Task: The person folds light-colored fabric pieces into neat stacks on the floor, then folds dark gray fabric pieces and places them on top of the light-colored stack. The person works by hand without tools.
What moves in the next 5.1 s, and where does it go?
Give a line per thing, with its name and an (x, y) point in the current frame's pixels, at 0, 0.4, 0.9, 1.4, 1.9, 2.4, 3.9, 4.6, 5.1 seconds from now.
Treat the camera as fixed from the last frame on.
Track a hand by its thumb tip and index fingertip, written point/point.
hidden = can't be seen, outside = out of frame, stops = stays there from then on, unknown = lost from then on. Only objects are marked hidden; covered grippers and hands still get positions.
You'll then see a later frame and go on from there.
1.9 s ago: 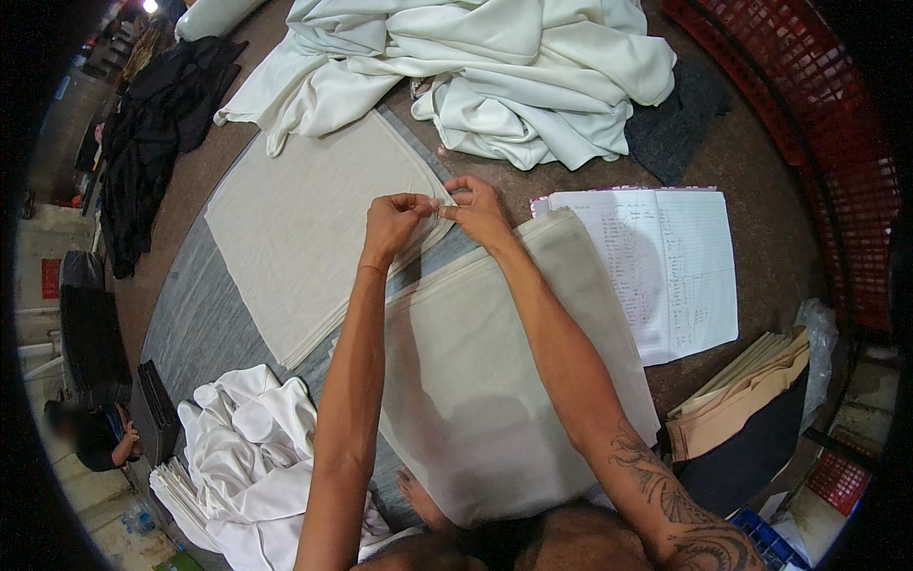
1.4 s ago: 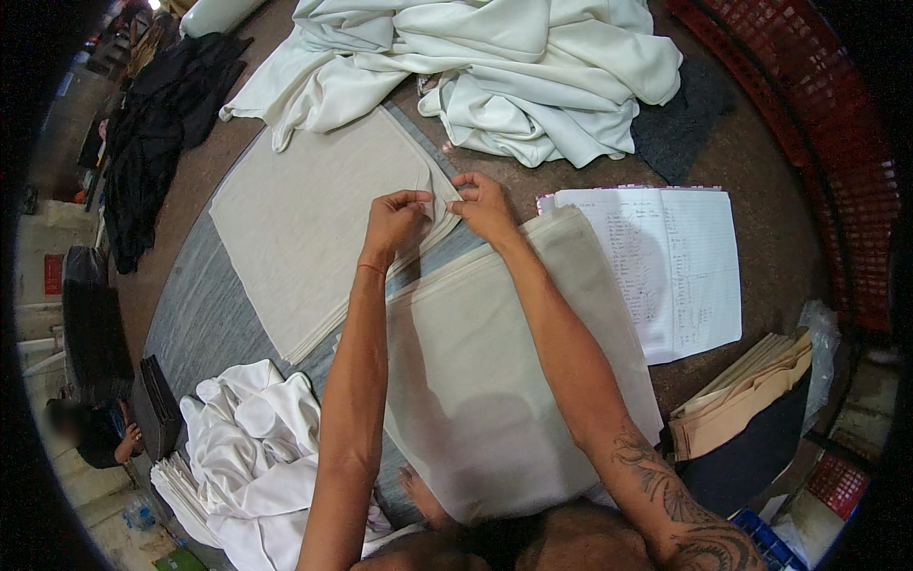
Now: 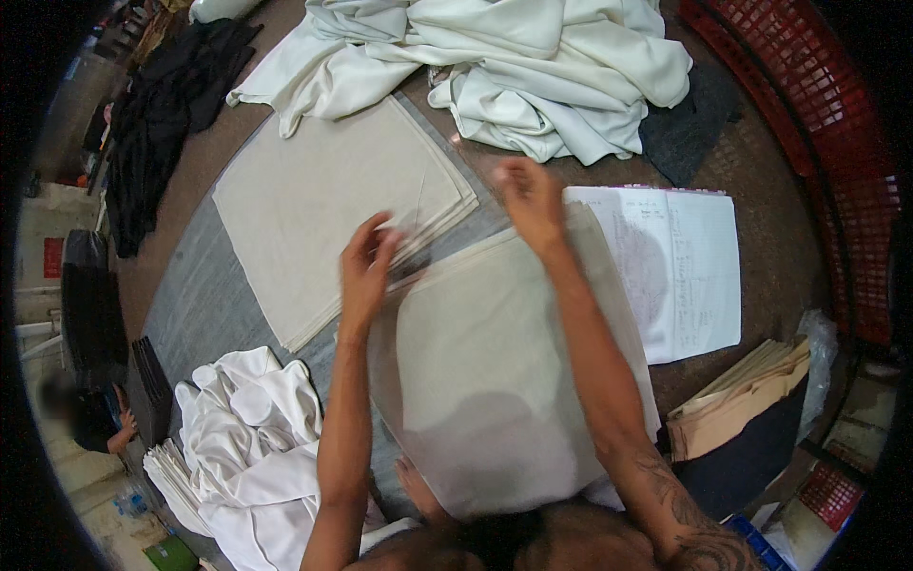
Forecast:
stack of beige cloths with round mark: (506, 368) (502, 366) (509, 365) (512, 370) (498, 416) (332, 534) (313, 199) (288, 206) (306, 194)
left hand: (390, 245)/(384, 226) (447, 454)/(410, 431) (448, 441)/(429, 433) (451, 469)/(426, 458) (313, 469)/(289, 397) (144, 511)/(142, 454) (283, 302)/(262, 315) (301, 326)/(285, 331) (239, 334)/(242, 303)
right hand: (501, 178)/(504, 170) (632, 372)/(648, 359) (617, 401)/(621, 371) (624, 403)/(623, 374) (688, 371)/(670, 299) (726, 521)/(661, 358) (382, 193)/(421, 170) (334, 156)/(350, 154) (408, 176)/(421, 175)

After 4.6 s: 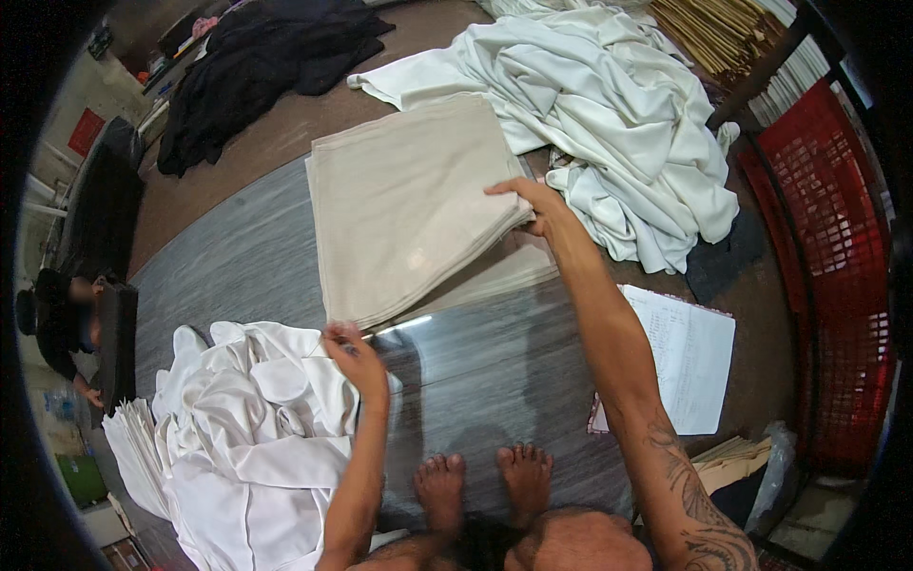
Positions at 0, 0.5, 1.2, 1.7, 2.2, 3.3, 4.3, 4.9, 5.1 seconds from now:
stack of beige cloths with round mark: (411, 207) (436, 206) (449, 261) (452, 259) (447, 259) (454, 267) (434, 301) (423, 229) (423, 229)
left hand: (366, 317)/(340, 315) (320, 302)/(341, 274) (384, 365)/(380, 357) (387, 381)/(346, 374) (371, 384)/(365, 378) (383, 207)/(373, 164) (255, 308)/(246, 293) (329, 198)/(297, 176) (385, 254)/(358, 225)
right hand: (485, 189)/(488, 191) (526, 232)/(527, 233) (553, 295)/(558, 288) (563, 325)/(590, 315) (564, 323)/(567, 316) (498, 171)/(483, 152) (647, 227)/(670, 189) (525, 126)/(551, 107) (456, 161)/(473, 126)

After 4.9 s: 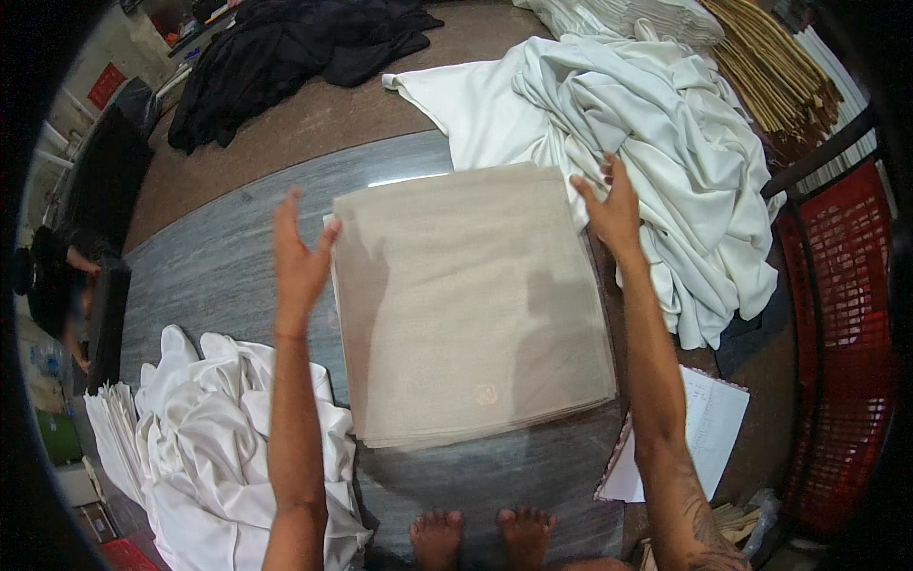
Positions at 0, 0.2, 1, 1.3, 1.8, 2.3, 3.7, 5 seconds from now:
stack of beige cloths with round mark: (471, 303) (471, 303) (499, 328) (494, 323) (537, 327) stops
white cloth: (492, 117) (492, 117) (492, 117) (492, 117) (492, 117) (492, 117) (466, 107) (432, 101)
bunch of crumpled white cloths: (673, 171) (673, 171) (673, 171) (673, 171) (649, 171) (690, 98) (670, 122) (658, 120)
left hand: (342, 234)/(306, 200) (401, 301)/(373, 264) (393, 382)/(336, 364) (392, 386)/(336, 366) (384, 392)/(322, 383) (384, 387)/(327, 377) (493, 339)/(464, 294) (491, 348)/(465, 309)
right hand: (580, 178)/(609, 157) (508, 223)/(531, 177) (556, 336)/(587, 327) (560, 341)/(582, 328) (704, 249)/(681, 281) (683, 123)/(664, 111) (515, 87)/(517, 87) (656, 157)/(658, 149)

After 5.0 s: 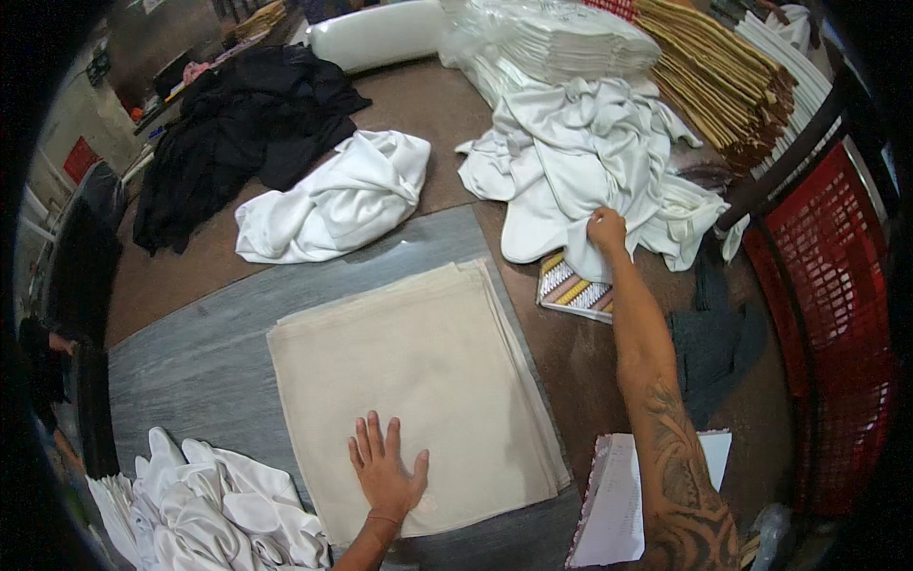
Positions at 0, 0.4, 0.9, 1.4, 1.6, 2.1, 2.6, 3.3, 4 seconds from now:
bunch of crumpled white cloths: (588, 171) (614, 510) outside outside stops
open notebook: (635, 492) (635, 492) (635, 492) (635, 492) (635, 492) (650, 484) (673, 485) (692, 500) (702, 494)
dark gray fabric pieces: (716, 343) (716, 343) (716, 343) (698, 345) (698, 347) (698, 347) (698, 347) (698, 347) (704, 353)
left hand: (428, 452)/(396, 419) (407, 455)/(378, 425) (323, 468)/(299, 443) (281, 493)/(263, 469) (328, 516)/(320, 491) (571, 488)/(548, 458) (610, 518)/(605, 491) (627, 517)/(633, 488) (699, 355)/(681, 321)
right hand: (592, 209)/(594, 199) (285, 423)/(265, 397) (643, 371)/(648, 367) (706, 369)/(726, 382) (621, 442)/(645, 417) (602, 510)/(627, 495) (657, 499)/(684, 494) (651, 471)/(662, 460) (716, 358)/(724, 382)

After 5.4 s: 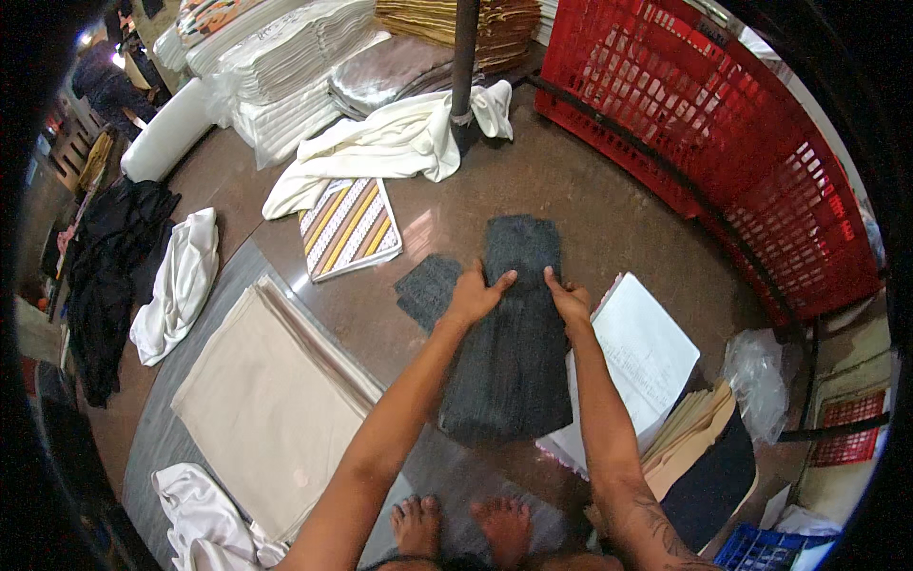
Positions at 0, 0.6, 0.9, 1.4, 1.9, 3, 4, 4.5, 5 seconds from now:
open notebook: (628, 371) (628, 371) (628, 371) (628, 371) (628, 371) (628, 371) (612, 369) (660, 271) (656, 269)
dark gray fabric pieces: (511, 331) (508, 273) (346, 106) (450, 365) (477, 381) (471, 392) (464, 383) (476, 393) (490, 368)
left hand: (512, 274)/(483, 278) (519, 256)/(484, 229) (439, 294)/(444, 267) (412, 247)/(413, 223) (467, 433)/(435, 411) (467, 454)/(424, 425) (549, 411)/(535, 363) (449, 399)/(427, 382) (499, 436)/(470, 408)
right hand: (537, 272)/(566, 284) (532, 267)/(550, 235) (517, 350)/(604, 41) (494, 321)/(550, 235) (474, 394)/(523, 373) (473, 426)/(502, 401) (651, 379)/(654, 383) (679, 314)/(673, 319) (507, 401)/(539, 381)

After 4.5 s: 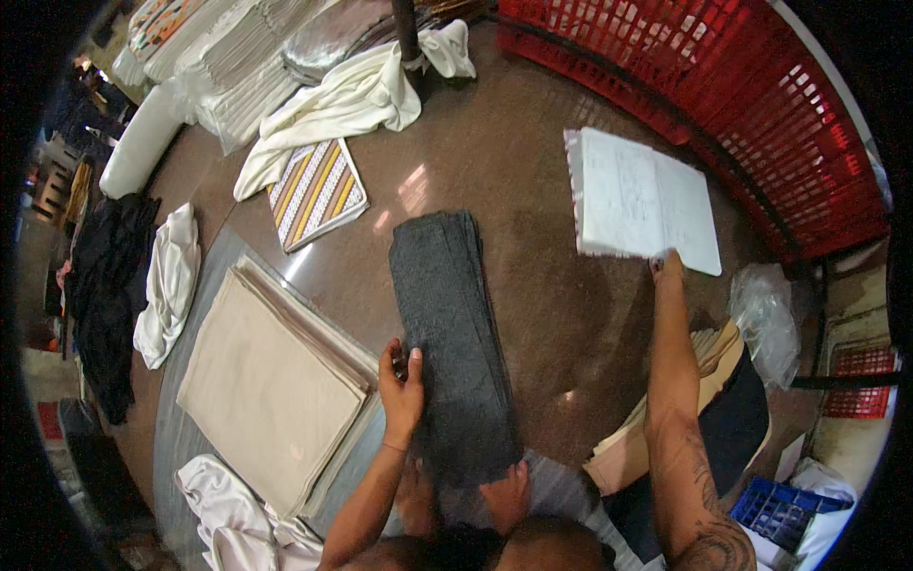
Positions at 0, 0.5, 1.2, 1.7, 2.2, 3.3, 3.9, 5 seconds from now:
dark gray fabric pieces: (454, 345) (467, 318) (481, 309) (499, 319) (496, 315) (491, 316) (494, 333) (495, 330)
left hand: (422, 355)/(400, 340) (480, 389)/(449, 361) (462, 363)/(461, 357) (514, 388)/(505, 373) (170, 509)/(161, 498) (491, 368)/(468, 355) (283, 350)/(243, 339) (266, 458)/(256, 463)
right hand: (668, 244)/(661, 249) (484, 351)/(519, 325) (488, 374)/(541, 313) (521, 375)/(548, 319) (527, 365)/(546, 310) (529, 338)/(567, 310) (517, 351)/(546, 322) (351, 381)/(374, 333)

